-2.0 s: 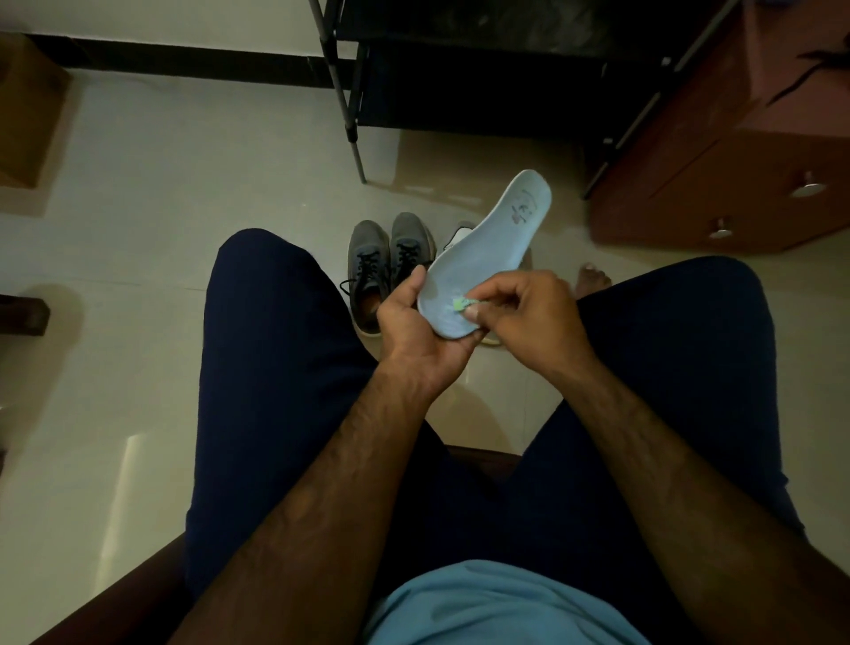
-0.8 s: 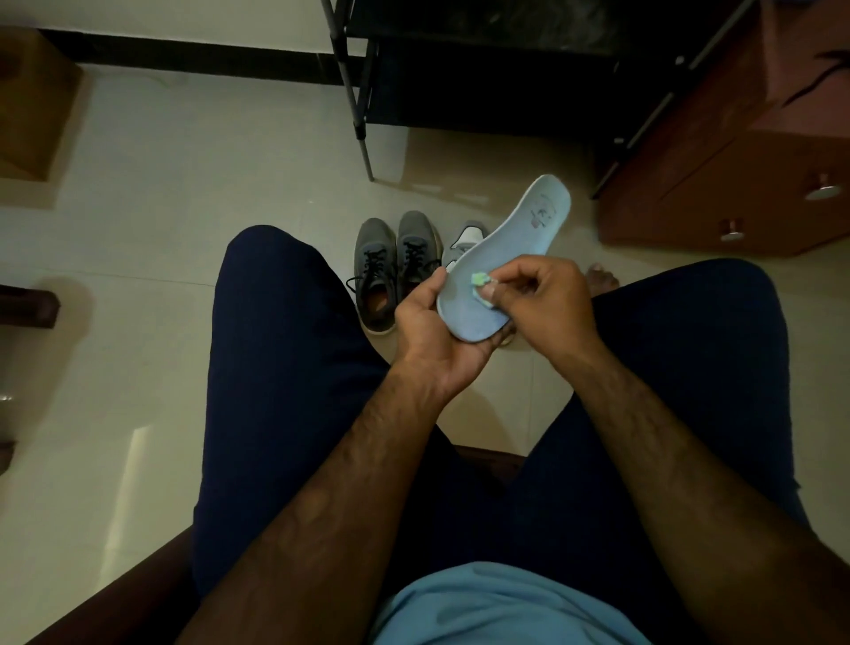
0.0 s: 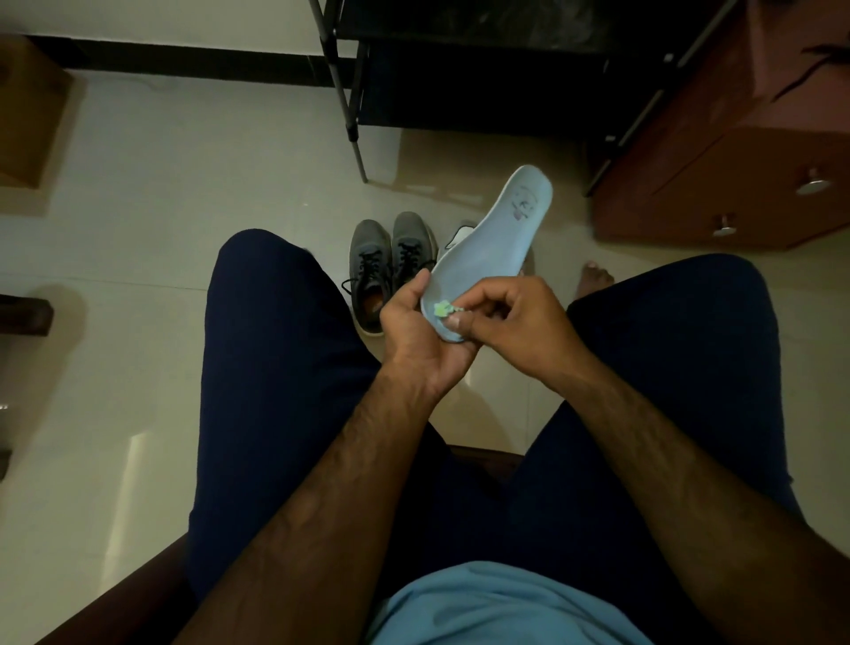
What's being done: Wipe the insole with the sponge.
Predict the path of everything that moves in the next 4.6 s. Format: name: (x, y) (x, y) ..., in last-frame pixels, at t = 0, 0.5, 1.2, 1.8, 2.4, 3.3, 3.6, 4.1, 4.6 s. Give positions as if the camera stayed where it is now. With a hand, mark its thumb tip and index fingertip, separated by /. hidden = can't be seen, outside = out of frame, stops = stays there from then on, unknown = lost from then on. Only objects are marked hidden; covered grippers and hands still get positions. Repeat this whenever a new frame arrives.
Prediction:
light blue insole: (491, 247) (478, 241) (476, 241) (478, 199) (424, 35) outside outside stops
small green sponge: (445, 310) (457, 300) (440, 313) (479, 171) (444, 71) outside outside (446, 164) (469, 254)
left hand: (431, 275)/(479, 271) (421, 272)/(465, 263) (419, 270)/(465, 263) (372, 86)/(423, 138) (393, 51)/(409, 40) outside outside (425, 159)/(435, 155) (451, 242)/(454, 246)
right hand: (449, 319)/(454, 312) (456, 304)/(465, 303) (443, 319)/(450, 315) (473, 179)/(486, 170) (443, 75)/(453, 63) outside outside (451, 174)/(456, 129) (483, 260)/(477, 258)

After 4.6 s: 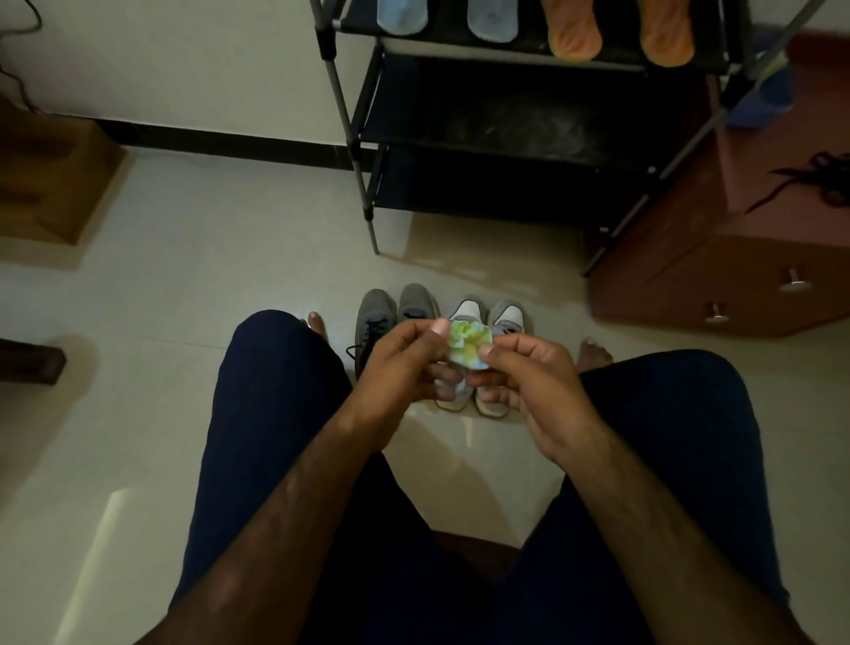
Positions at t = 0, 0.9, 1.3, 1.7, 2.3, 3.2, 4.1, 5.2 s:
streaked light blue insole: (493, 19) (493, 19) (493, 19) (493, 19) (493, 19) (493, 19) (480, 11) (377, 281)
small green sponge: (467, 343) (465, 346) (466, 347) (463, 344) (471, 357) (508, 185) (506, 69) (475, 383)
left hand: (451, 333)/(453, 334) (446, 362)/(449, 357) (456, 355)/(458, 335) (454, 349)/(457, 334) (461, 359)/(461, 350) (471, 190)/(483, 176) (484, 67)/(462, 43) (456, 358)/(472, 353)
right hand: (480, 349)/(475, 347) (474, 369)/(471, 338) (475, 355)/(470, 327) (464, 361)/(464, 343) (476, 355)/(471, 345) (512, 187)/(508, 174) (510, 68)/(510, 60) (484, 395)/(476, 378)

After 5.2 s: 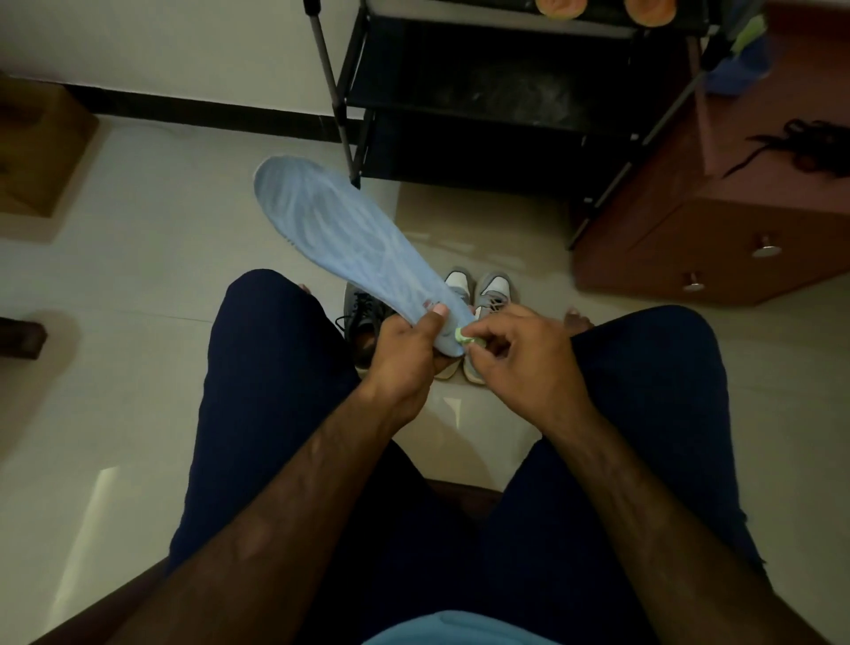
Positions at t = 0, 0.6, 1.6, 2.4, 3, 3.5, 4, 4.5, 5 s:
streaked light blue insole: (365, 249) (375, 248) (390, 248) (365, 252) (360, 253) (369, 258) (372, 254) (381, 259) (380, 258)
small green sponge: (462, 334) (465, 319) (466, 319) (455, 335) (454, 328) (456, 323) (437, 332) (456, 320) (463, 316)
left hand: (444, 310)/(459, 305) (447, 315)/(463, 316) (452, 323)/(465, 324) (442, 308)/(456, 301) (437, 302)/(450, 296) (436, 302)/(456, 303) stops
right hand: (471, 345)/(463, 329) (474, 328)/(468, 314) (472, 325)/(467, 312) (468, 344)/(456, 333) (469, 343)/(455, 334) (474, 330)/(458, 321) (452, 350)/(432, 339) (472, 324)/(454, 312) (481, 321)/(464, 311)

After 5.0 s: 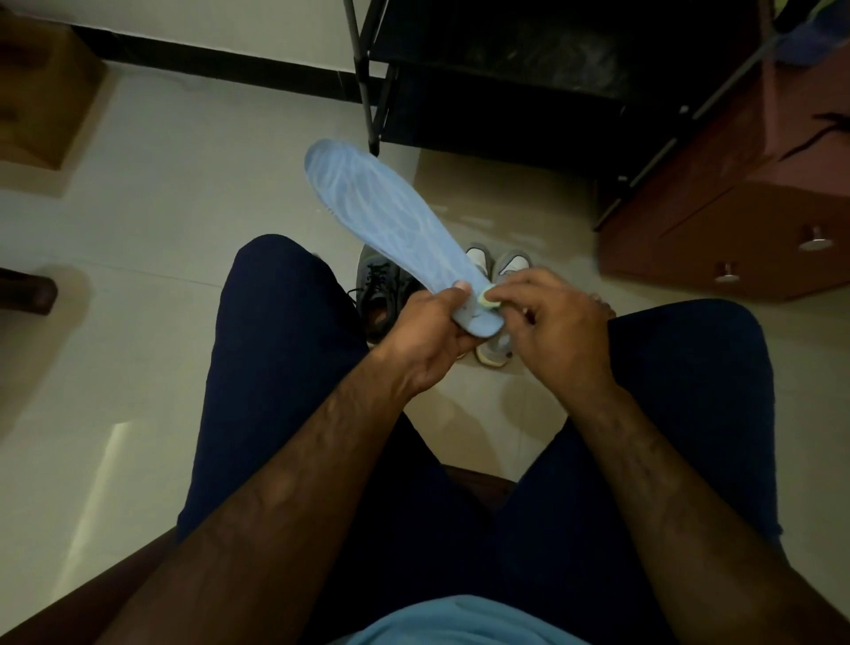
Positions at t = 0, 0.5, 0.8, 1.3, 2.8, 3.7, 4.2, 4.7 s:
streaked light blue insole: (401, 231) (392, 233) (392, 231) (408, 220) (447, 226) (458, 221) (468, 241) (470, 236)
small green sponge: (487, 299) (460, 330) (463, 334) (491, 304) (470, 291) (466, 299) (478, 290) (479, 297)
left hand: (464, 288)/(482, 291) (456, 290)/(476, 293) (455, 287)/(475, 288) (467, 281)/(482, 289) (486, 334)/(505, 294) (483, 333)/(503, 297) (497, 344)/(509, 305) (489, 347)/(508, 303)
right hand: (507, 305)/(489, 294) (476, 343)/(457, 336) (485, 341)/(463, 336) (499, 301)/(509, 291) (473, 299)/(472, 286) (471, 309)/(468, 295) (484, 296)/(484, 290) (485, 302)/(484, 298)

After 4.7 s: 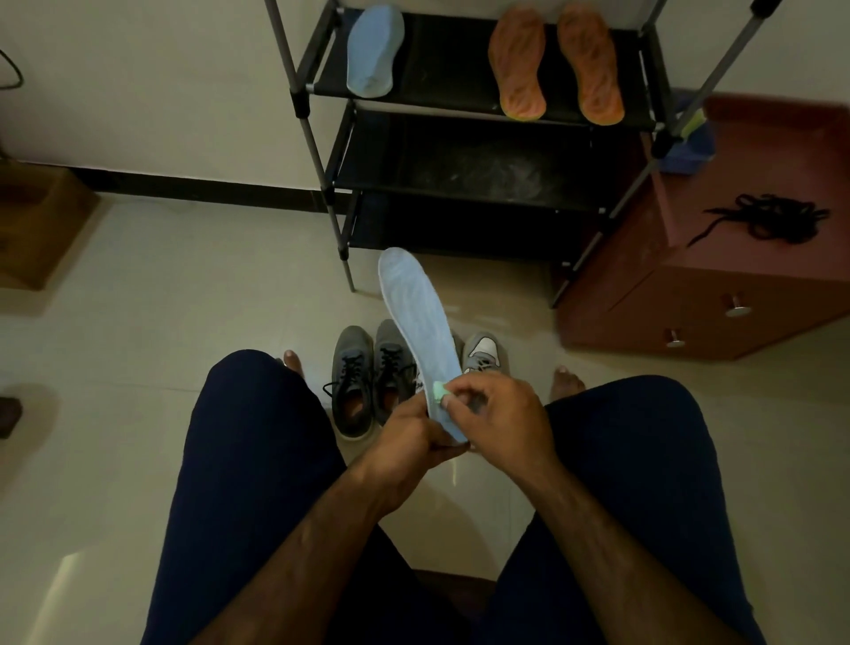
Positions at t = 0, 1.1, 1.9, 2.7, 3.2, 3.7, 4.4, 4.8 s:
small green sponge: (440, 391) (441, 398) (465, 380) (448, 392) (437, 402) (432, 392) (441, 392) (445, 406)
left hand: (454, 440)/(468, 394) (450, 440)/(460, 391) (451, 459)/(468, 393) (455, 451)/(470, 386) (462, 452)/(472, 390) (464, 444)/(472, 386) (457, 440)/(467, 383) (451, 438)/(464, 383)
right hand: (446, 396)/(445, 391) (448, 406)/(446, 396) (476, 382)/(474, 376) (460, 399)/(455, 391) (446, 407)/(441, 403) (440, 397)/(438, 385) (449, 397)/(449, 387) (452, 414)/(449, 400)

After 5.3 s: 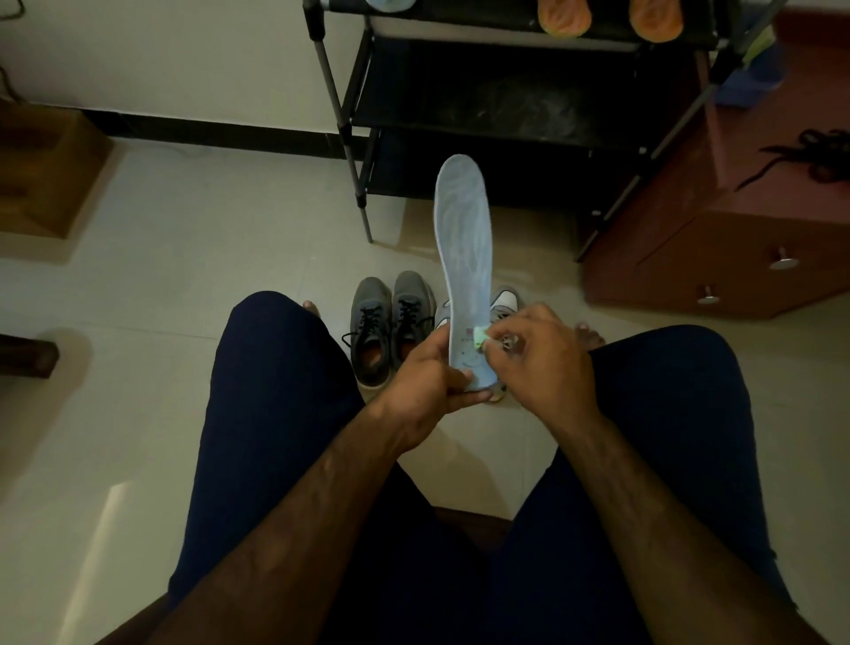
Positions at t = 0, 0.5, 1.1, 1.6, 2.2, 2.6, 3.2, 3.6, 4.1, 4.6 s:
streaked light blue insole: (466, 269) (454, 281) (450, 300) (465, 311) (462, 316) (470, 331) (472, 321) (462, 312) (468, 316) (480, 332)
small green sponge: (479, 336) (465, 352) (468, 354) (480, 347) (482, 328) (472, 330) (478, 325) (465, 336) (448, 354) (462, 323)
left hand: (468, 384)/(481, 327) (472, 388)/(488, 335) (453, 376)/(471, 319) (466, 390)/(485, 340) (473, 393)/(492, 340) (479, 403)/(501, 351) (473, 398)/(496, 342) (462, 397)/(487, 328) (465, 405)/(488, 319) (474, 414)/(497, 326)
right hand: (483, 340)/(488, 329) (472, 357)/(474, 346) (474, 362)/(474, 340) (482, 352)/(477, 333) (489, 332)/(485, 319) (484, 332)/(475, 321) (488, 331)/(482, 317) (477, 340)/(468, 324) (461, 356)/(450, 340) (474, 325)/(465, 312)

